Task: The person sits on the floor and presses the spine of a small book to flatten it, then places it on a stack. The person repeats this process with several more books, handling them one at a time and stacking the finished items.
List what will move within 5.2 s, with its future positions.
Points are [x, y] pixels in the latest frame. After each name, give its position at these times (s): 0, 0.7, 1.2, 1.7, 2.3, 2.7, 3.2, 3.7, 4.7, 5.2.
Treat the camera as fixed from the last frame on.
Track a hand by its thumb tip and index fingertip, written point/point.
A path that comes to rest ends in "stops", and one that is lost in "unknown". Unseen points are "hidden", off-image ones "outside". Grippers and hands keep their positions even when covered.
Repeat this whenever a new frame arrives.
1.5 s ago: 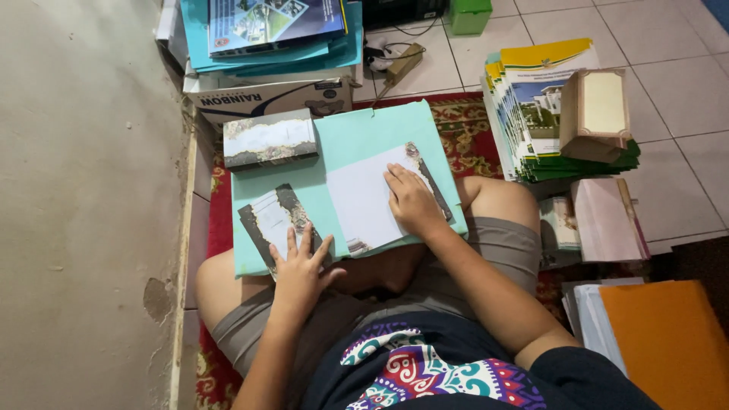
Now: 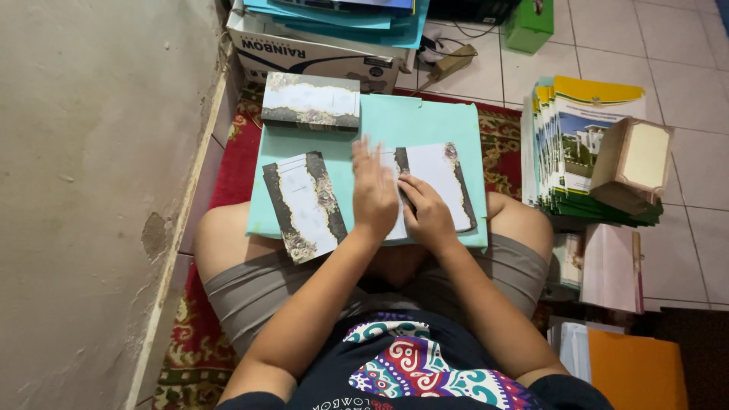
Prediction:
left hand: [387, 170]/[382, 142] [390, 183]/[390, 156] [394, 183]/[393, 158] [401, 180]/[397, 156] [400, 173]/[397, 150] [405, 207]/[398, 176] [415, 252]/[412, 205] [402, 238]/[414, 212] [402, 228]/[413, 211] [401, 242]/[414, 222]
right hand: [405, 201]/[398, 181] [404, 182]/[389, 153] [409, 187]/[394, 156] [424, 230]/[409, 194] [421, 241]/[411, 202] [405, 181]/[396, 151] [419, 188]/[406, 160] stops

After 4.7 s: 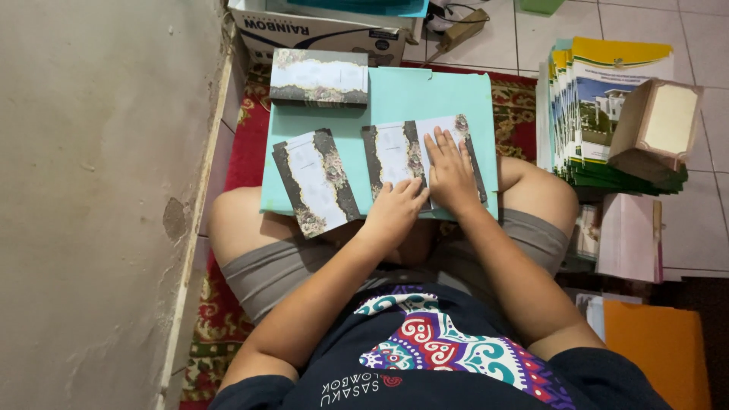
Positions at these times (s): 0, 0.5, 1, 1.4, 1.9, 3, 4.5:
floral-bordered invitation card: [395, 170] [397, 170] [316, 174] [312, 178] stops
floral-bordered invitation card: [453, 157] [453, 157] [453, 157] [453, 157] [414, 168] [402, 165] [382, 172]
left hand: [417, 209]/[428, 191] [416, 223]/[430, 202] [346, 213]/[354, 192] [416, 283]/[408, 278] [421, 193]/[419, 170] [401, 179]/[409, 161] [395, 159]/[396, 126]
right hand: [437, 166]/[424, 136] [435, 168]/[425, 139] [423, 175]/[415, 146] [424, 171]/[418, 146] [423, 168]/[424, 147] [405, 180]/[399, 160] [408, 159]/[398, 128]

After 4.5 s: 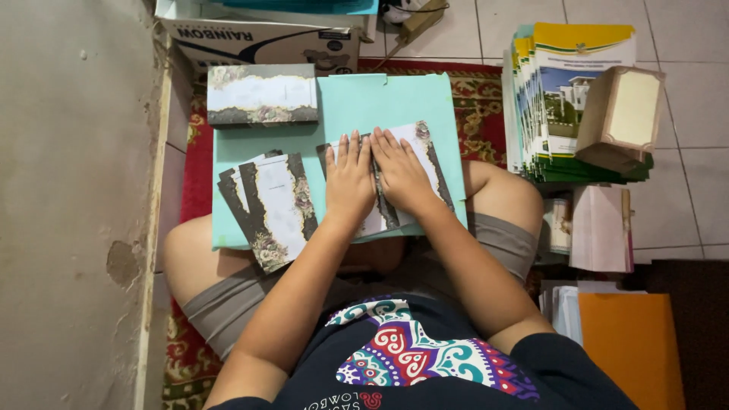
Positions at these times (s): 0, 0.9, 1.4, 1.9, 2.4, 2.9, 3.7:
left hand: [370, 173]/[367, 139] [370, 170]/[365, 137] [370, 171]/[364, 138] [371, 171]/[364, 136] [371, 169]/[367, 137] [368, 168]/[368, 136] [387, 234]/[397, 203]
right hand: [384, 171]/[370, 139] [399, 207]/[382, 172] [387, 182]/[373, 149] [384, 165]/[367, 134] [394, 193]/[375, 158] [404, 232]/[389, 195] [388, 147]/[381, 115]

